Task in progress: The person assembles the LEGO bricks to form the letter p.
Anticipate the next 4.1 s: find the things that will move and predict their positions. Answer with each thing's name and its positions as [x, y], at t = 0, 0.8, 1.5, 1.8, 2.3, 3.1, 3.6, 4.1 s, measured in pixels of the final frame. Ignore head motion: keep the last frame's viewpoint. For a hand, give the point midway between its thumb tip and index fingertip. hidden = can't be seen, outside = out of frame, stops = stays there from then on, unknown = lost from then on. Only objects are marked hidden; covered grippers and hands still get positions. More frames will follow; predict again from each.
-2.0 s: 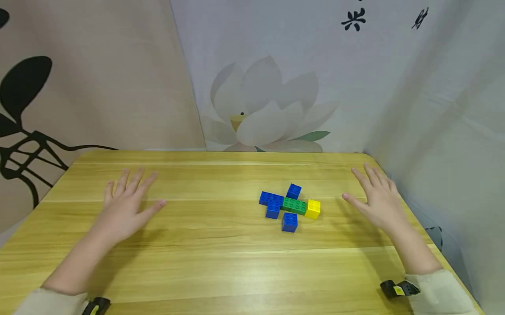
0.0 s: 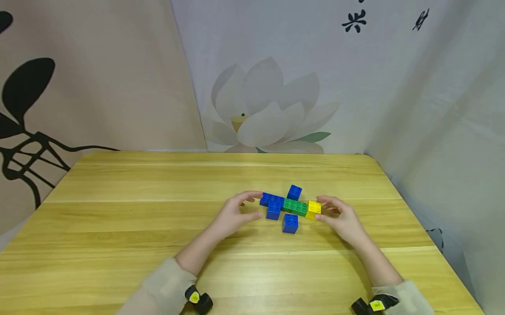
blue square brick: [274, 211] [274, 210] [272, 212] [267, 214] [259, 221] [249, 233] [244, 241] [243, 241]
yellow square brick: [314, 210] [314, 209] [314, 208] [314, 207] [310, 206] [290, 216] [274, 224] [262, 228]
left hand: [258, 204] [268, 206] [266, 207] [261, 210] [254, 218] [244, 233] [239, 240] [239, 239]
right hand: [311, 206] [311, 209] [313, 206] [314, 204] [310, 205] [289, 214] [272, 222] [259, 226]

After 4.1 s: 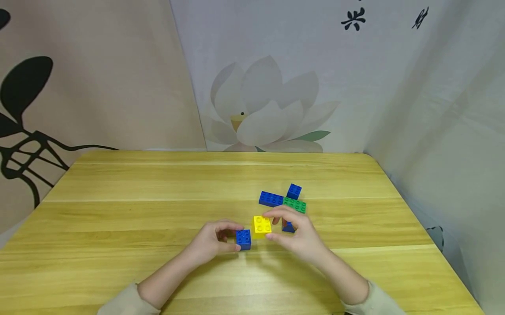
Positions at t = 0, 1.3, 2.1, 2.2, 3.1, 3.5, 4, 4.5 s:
yellow square brick: [261, 227] [246, 229] stops
right hand: [259, 225] [243, 228] [240, 230] [240, 230] [240, 232] [241, 231] [241, 230] [256, 226]

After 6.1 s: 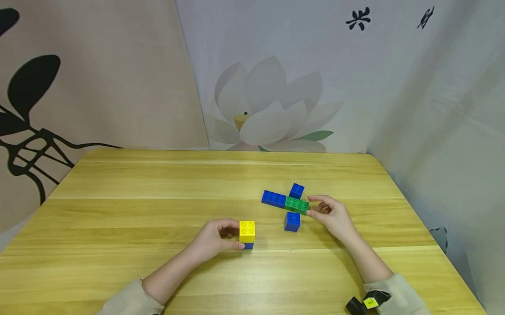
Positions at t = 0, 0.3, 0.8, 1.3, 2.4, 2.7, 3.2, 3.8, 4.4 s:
green flat rectangular brick: [297, 206] [297, 205] [297, 205] [298, 205] [290, 206] [283, 209] [273, 216] [262, 222] [256, 224]
right hand: [302, 205] [300, 205] [298, 206] [301, 206] [292, 205] [285, 209] [275, 215] [264, 220] [255, 222]

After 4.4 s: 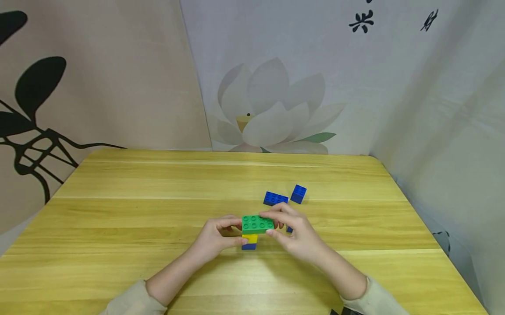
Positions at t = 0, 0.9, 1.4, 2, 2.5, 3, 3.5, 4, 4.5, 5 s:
right hand: [257, 223] [256, 227] [256, 228] [256, 227] [259, 226] [277, 206] [290, 192] [297, 189] stops

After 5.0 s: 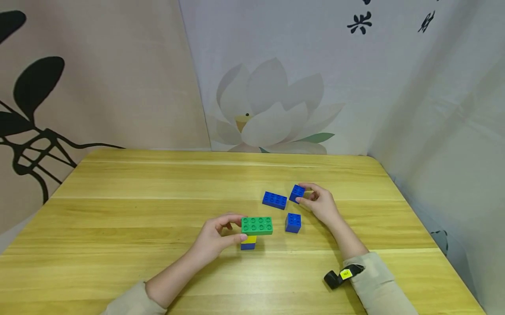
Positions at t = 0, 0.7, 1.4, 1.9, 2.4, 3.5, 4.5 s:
blue square brick: [297, 193] [297, 193] [294, 189] [288, 190] [280, 195] [259, 212] [252, 218]
right hand: [293, 192] [293, 191] [292, 186] [285, 187] [278, 193] [255, 210] [248, 216]

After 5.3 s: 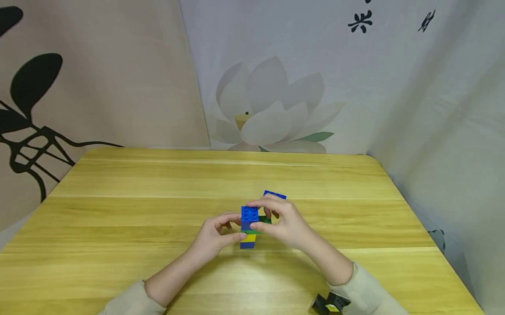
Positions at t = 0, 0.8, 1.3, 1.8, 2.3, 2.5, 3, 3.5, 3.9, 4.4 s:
right hand: [244, 217] [246, 216] [255, 215] [274, 215] [286, 214] [287, 215] [288, 219] [287, 220] [288, 218] [290, 212]

